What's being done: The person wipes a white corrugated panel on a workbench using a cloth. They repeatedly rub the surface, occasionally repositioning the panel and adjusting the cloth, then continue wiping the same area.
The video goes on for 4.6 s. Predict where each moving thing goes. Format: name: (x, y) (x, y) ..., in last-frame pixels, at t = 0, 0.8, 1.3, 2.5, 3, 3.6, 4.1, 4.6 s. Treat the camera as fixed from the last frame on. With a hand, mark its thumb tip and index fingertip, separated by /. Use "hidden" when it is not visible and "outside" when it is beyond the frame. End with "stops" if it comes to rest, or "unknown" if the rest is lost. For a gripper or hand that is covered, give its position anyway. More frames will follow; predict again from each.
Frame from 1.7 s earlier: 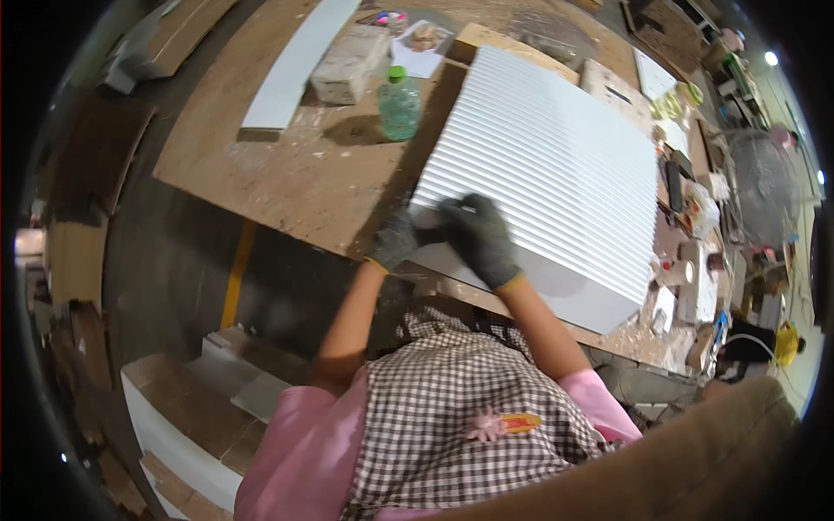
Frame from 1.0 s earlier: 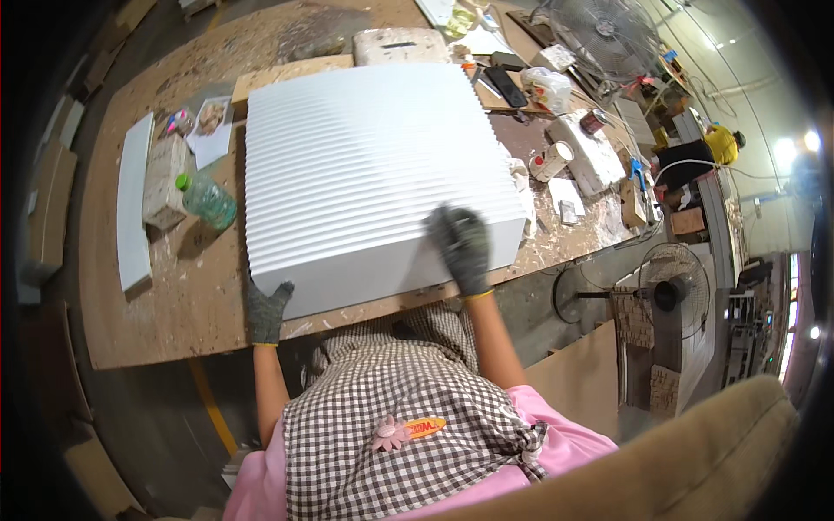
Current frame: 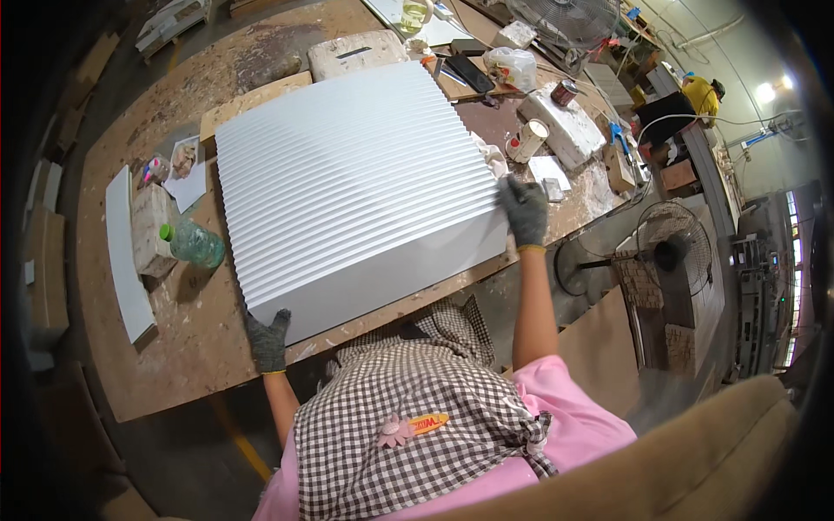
dark gray sanding block: (506, 189) (360, 243) (418, 208) hidden hidden hidden hidden hidden
left hand: (281, 311)/(248, 300) (286, 311)/(253, 299) (255, 291)/(241, 284) unknown
right hand: (500, 187)/(506, 180) (371, 236)/(370, 226) (426, 198)/(419, 195) (432, 194)/(430, 204) (454, 189)/(449, 195) (356, 235)/(360, 229) (287, 267)/(287, 262) (310, 237)/(314, 244)

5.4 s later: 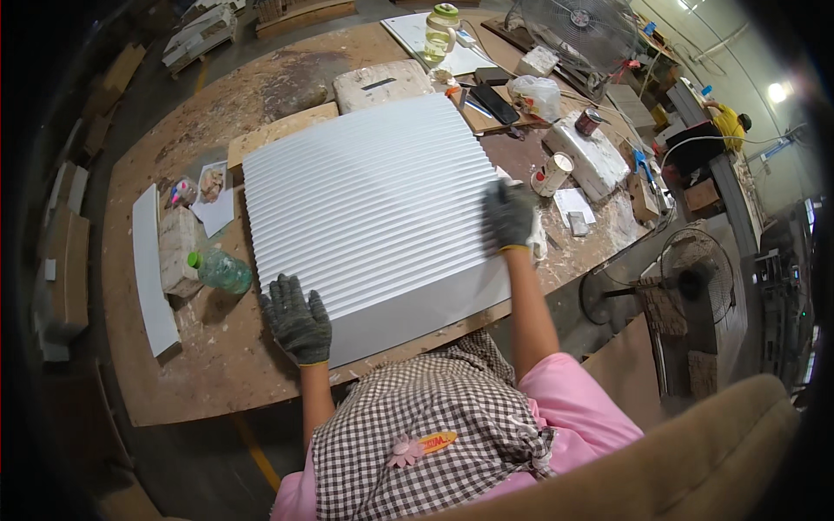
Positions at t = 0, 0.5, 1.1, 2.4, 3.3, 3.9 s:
left hand: (309, 293)/(292, 278) (304, 298)/(289, 280) (311, 299)/(292, 282) (277, 300)/(253, 289) (283, 305)/(279, 312) (273, 307)/(263, 306)
right hand: (483, 191)/(487, 199) (472, 187)/(480, 185) (478, 145)/(480, 144) (456, 116)/(461, 113) (297, 158)/(297, 153) (427, 100)/(432, 106)

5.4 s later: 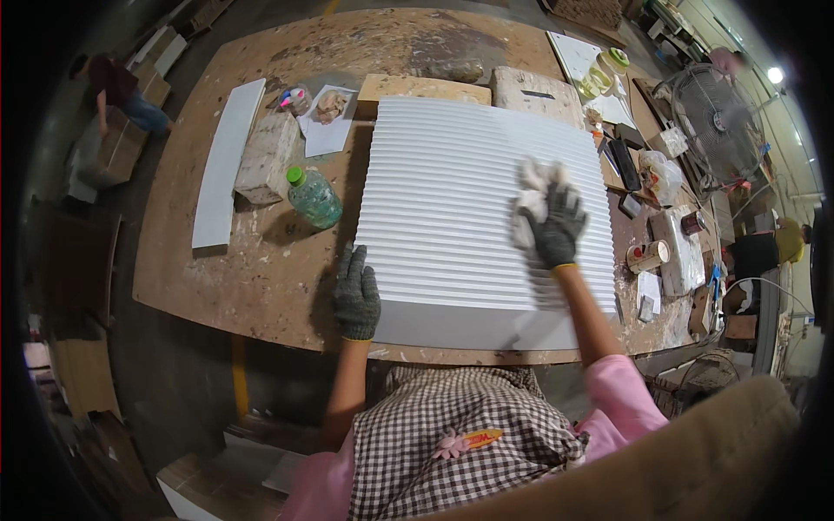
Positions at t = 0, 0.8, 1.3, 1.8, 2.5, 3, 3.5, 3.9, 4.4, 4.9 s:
white cloth rag: (534, 195) (620, 213) (553, 240) (555, 246) (522, 252) (565, 198) (408, 185) (608, 213) (367, 148) (620, 162)
left hand: (367, 269)/(361, 248) (364, 266)/(363, 246) (355, 264)/(354, 246) (380, 312)/(358, 282) (372, 302)/(343, 271) (358, 263)/(349, 241) (352, 267)/(345, 246) (350, 270)/(344, 249) (349, 276)/(344, 253) (373, 266)/(369, 245)
right hand: (532, 210)/(555, 179) (608, 193)/(610, 185) (556, 261)/(566, 246) (534, 287)/(554, 252) (548, 268)/(550, 260) (523, 208)/(553, 193) (440, 197)/(436, 177) (621, 192)/(623, 194) (377, 147)/(367, 137) (632, 162)/(633, 158)

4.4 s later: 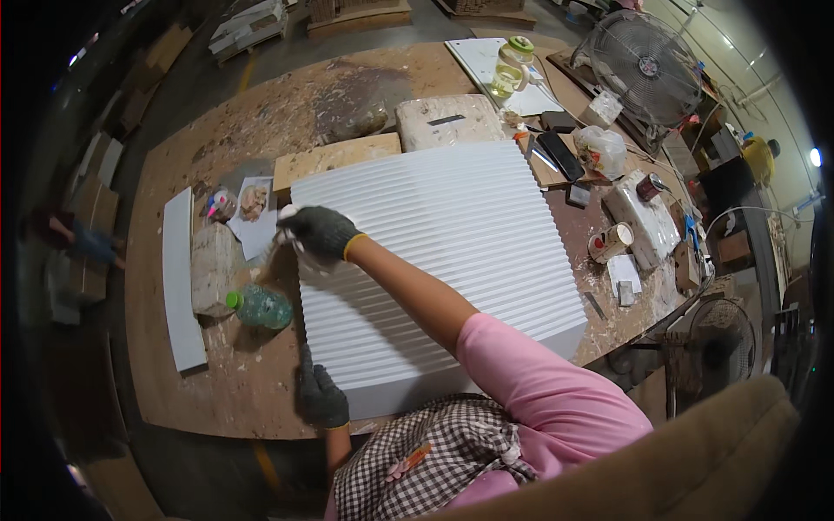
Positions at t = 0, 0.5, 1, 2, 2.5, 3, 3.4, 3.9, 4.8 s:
white cloth rag: (294, 237) (548, 156) (299, 186) (301, 221) (292, 301) (392, 300) (311, 314) (512, 252) (344, 359)
left hand: (314, 372)/(303, 352) (330, 359)/(321, 339) (320, 370)/(309, 352) (326, 368)/(312, 350) (322, 365)/(296, 351) (370, 380)/(325, 362) (368, 376)/(328, 358) (357, 377)/(322, 358) (343, 377)/(315, 360)
right hand: (298, 240)/(286, 233) (559, 150)/(559, 146) (298, 214)/(297, 196) (323, 202)/(313, 192) (308, 323)/(298, 294) (415, 322)/(402, 302) (289, 348)/(285, 344) (537, 271)/(539, 253) (369, 373)/(358, 354)

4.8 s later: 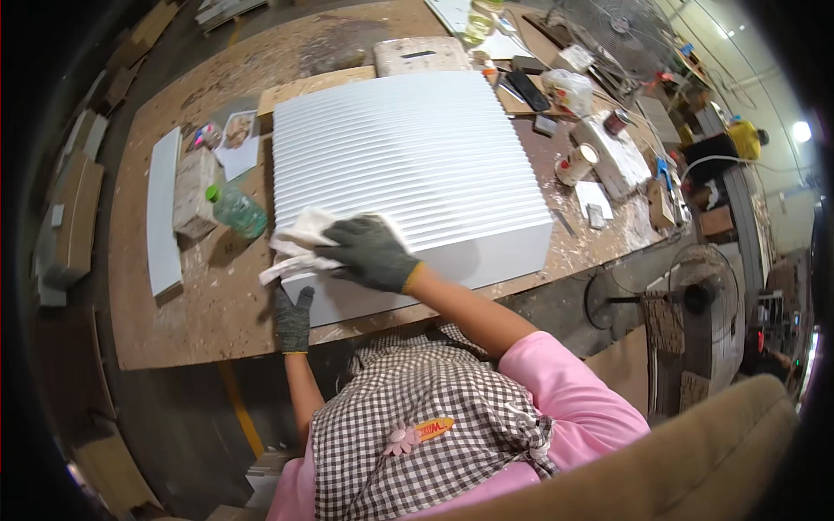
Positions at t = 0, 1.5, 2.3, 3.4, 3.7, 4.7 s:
white cloth rag: (313, 241) (533, 228) (537, 153) (545, 152) stops
small folded sandpaper piece: (596, 215) (596, 215) (596, 215) (595, 194) (575, 186) (557, 130)
left hand: (315, 288)/(290, 275) (288, 256)/(284, 242) (279, 254)/(261, 241) (579, 210)/(577, 182) (584, 204)/(565, 175) (385, 241)/(367, 231)
right hand: (337, 261)/(327, 239) (546, 236)/(557, 226) (559, 141)/(560, 133) (605, 198)/(591, 182) (583, 196)/(568, 176) (548, 145)/(546, 126)

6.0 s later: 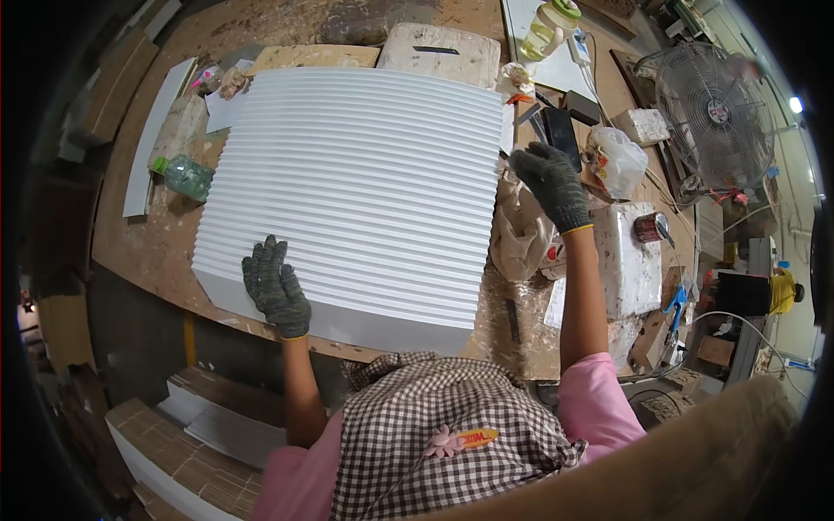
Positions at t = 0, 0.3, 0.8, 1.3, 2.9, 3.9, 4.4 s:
small folded sandpaper piece: (513, 162) (476, 157) (531, 174) (486, 170) (524, 166) (564, 221) (508, 258)
right hand: (514, 171)/(511, 158) (485, 172)/(481, 162) (547, 178)/(529, 167) (478, 182)/(483, 167) (521, 177)/(521, 166) (573, 226)/(559, 207) (524, 270)/(510, 245)

